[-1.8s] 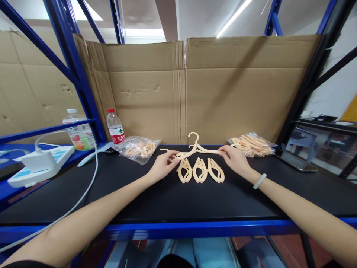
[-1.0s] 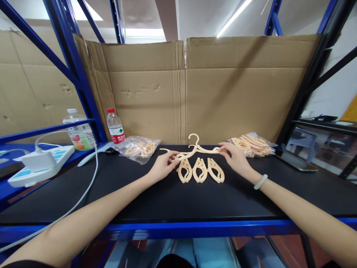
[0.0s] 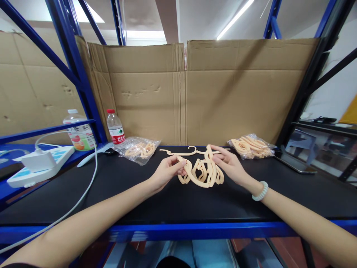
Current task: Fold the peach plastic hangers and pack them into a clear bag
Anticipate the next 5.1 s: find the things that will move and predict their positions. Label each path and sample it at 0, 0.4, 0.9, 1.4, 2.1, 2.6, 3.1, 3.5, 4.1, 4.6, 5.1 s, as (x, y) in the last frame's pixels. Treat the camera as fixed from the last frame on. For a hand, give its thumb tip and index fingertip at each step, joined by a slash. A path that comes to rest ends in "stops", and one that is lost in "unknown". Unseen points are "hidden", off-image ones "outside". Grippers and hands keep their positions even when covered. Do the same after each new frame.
peach folding hanger: (202, 174) (196, 179) (198, 178) (195, 182) (171, 169) (169, 172) (171, 169) (174, 166) stops
peach folding hanger: (194, 152) (194, 152) (194, 152) (194, 152) (194, 152) (194, 152) (194, 152) (194, 152) (194, 152) (196, 152) (200, 144)
peach folding hanger: (184, 176) (184, 176) (184, 176) (184, 176) (184, 176) (184, 176) (185, 172) (189, 169) stops
peach folding hanger: (219, 175) (219, 175) (219, 175) (219, 175) (219, 175) (219, 175) (215, 170) (216, 169) (217, 166) stops
left hand: (189, 162)/(183, 167) (189, 161)/(186, 165) (191, 165)/(189, 164) (194, 167)/(192, 170) (176, 157)/(171, 162) (173, 161)/(167, 164) (183, 192)/(190, 168) (191, 186)/(195, 168) (180, 158)/(182, 152) (174, 154)/(174, 153) (171, 152)/(170, 151)
right hand: (213, 157)/(208, 146) (206, 173)/(197, 168) (204, 174)/(197, 174) (201, 177)/(202, 178) (210, 160)/(212, 163) (215, 154)/(215, 159) (202, 185)/(195, 167) unknown

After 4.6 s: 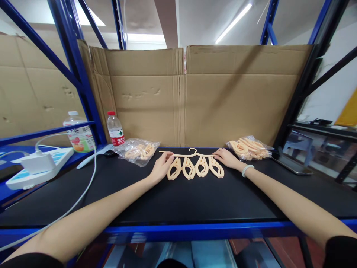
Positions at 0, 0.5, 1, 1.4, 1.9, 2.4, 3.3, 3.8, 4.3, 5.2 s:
peach folding hanger: (195, 154) (199, 146) (198, 139) (192, 147) (192, 147) (192, 147) (196, 174) (196, 174) (196, 183) (228, 164)
left hand: (173, 156)/(174, 155) (170, 154)/(170, 152) (170, 153)/(165, 147) (179, 163)/(175, 151) (178, 161)/(178, 155) (178, 160)/(177, 155) (187, 165)/(184, 162) (188, 168)/(185, 165) (191, 168)/(189, 167) (185, 163)/(184, 160)
right hand: (214, 156)/(212, 155) (218, 151)/(217, 153) (220, 147)/(219, 149) (216, 151)/(214, 152) (220, 149)/(215, 149) (217, 151)/(211, 149) (203, 162)/(199, 158) (200, 169)/(194, 164) (196, 177)/(190, 177) (225, 156)/(227, 162)

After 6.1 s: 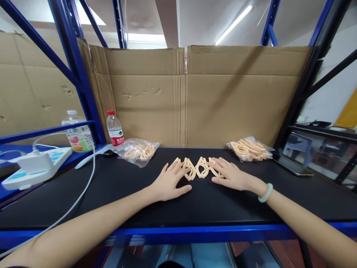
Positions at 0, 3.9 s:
peach folding hanger: (176, 166) (177, 154)
peach folding hanger: (228, 166) (221, 154)
peach folding hanger: (189, 169) (189, 153)
peach folding hanger: (215, 167) (210, 153)
left hand: (190, 188)/(192, 170) (154, 158)/(159, 146)

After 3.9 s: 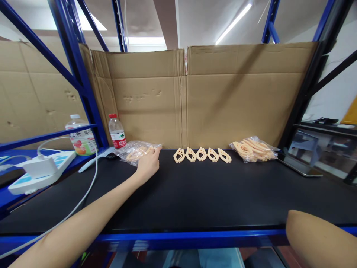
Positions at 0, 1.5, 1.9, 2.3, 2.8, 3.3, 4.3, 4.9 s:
peach folding hanger: (224, 156) (224, 156) (224, 156) (224, 156) (225, 156) (228, 164) (241, 201) (237, 189)
clear plastic bag: (139, 153) (163, 151) (201, 178) (200, 180) (205, 180) stops
left hand: (156, 160)/(161, 148) (171, 163)/(177, 159) (199, 200)/(204, 198) (193, 182)/(194, 173) (191, 186)/(194, 178) (190, 184)/(194, 184) (195, 190)/(200, 190) (195, 191)/(204, 186)

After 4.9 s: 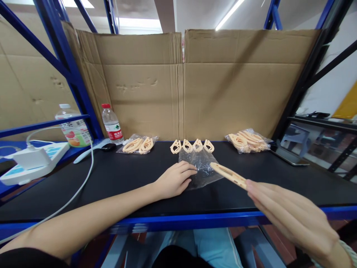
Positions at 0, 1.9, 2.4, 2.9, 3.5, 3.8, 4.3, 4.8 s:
peach folding hanger: (230, 176) (209, 159) stops
peach folding hanger: (209, 146) (209, 146) (209, 146) (215, 148) (234, 179) (238, 192) (222, 186) (207, 180)
left hand: (190, 179)/(199, 175) (192, 184)/(204, 173) (192, 182)/(203, 175) (192, 182)/(202, 175) (191, 182)/(201, 174) (192, 181)/(201, 173) (191, 181)/(202, 172) (189, 180)/(199, 168)
right hand: (266, 205)/(252, 191) (207, 175)/(205, 177) (218, 140)/(209, 140) (220, 150)/(220, 150) (247, 207)/(234, 188) (266, 228)/(243, 212) unknown

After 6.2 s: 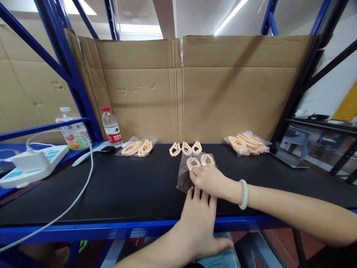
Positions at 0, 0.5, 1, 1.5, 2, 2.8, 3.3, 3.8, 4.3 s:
peach folding hanger: (208, 161) (208, 164) (208, 167) (209, 168) stops
peach folding hanger: (196, 148) (196, 148) (196, 148) (196, 148) (196, 148) (197, 149) (210, 153) (226, 164) (241, 195)
clear plastic bag: (198, 175) (201, 179) (202, 182) stops
left hand: (235, 247)/(218, 189) (236, 245)/(223, 197) (236, 259)/(235, 218) (202, 177)/(199, 161) (198, 171)/(195, 156) (179, 163)/(182, 162) (188, 173)/(190, 169) (191, 188)/(194, 186) (192, 187)/(195, 193)
right hand: (197, 178)/(197, 179) (198, 181)/(190, 177) (217, 181)/(205, 184) (199, 169)/(195, 160) (205, 165)/(201, 154) (206, 146)/(193, 142) (218, 156)/(216, 154) (239, 183)/(228, 173) (268, 230)/(249, 217)

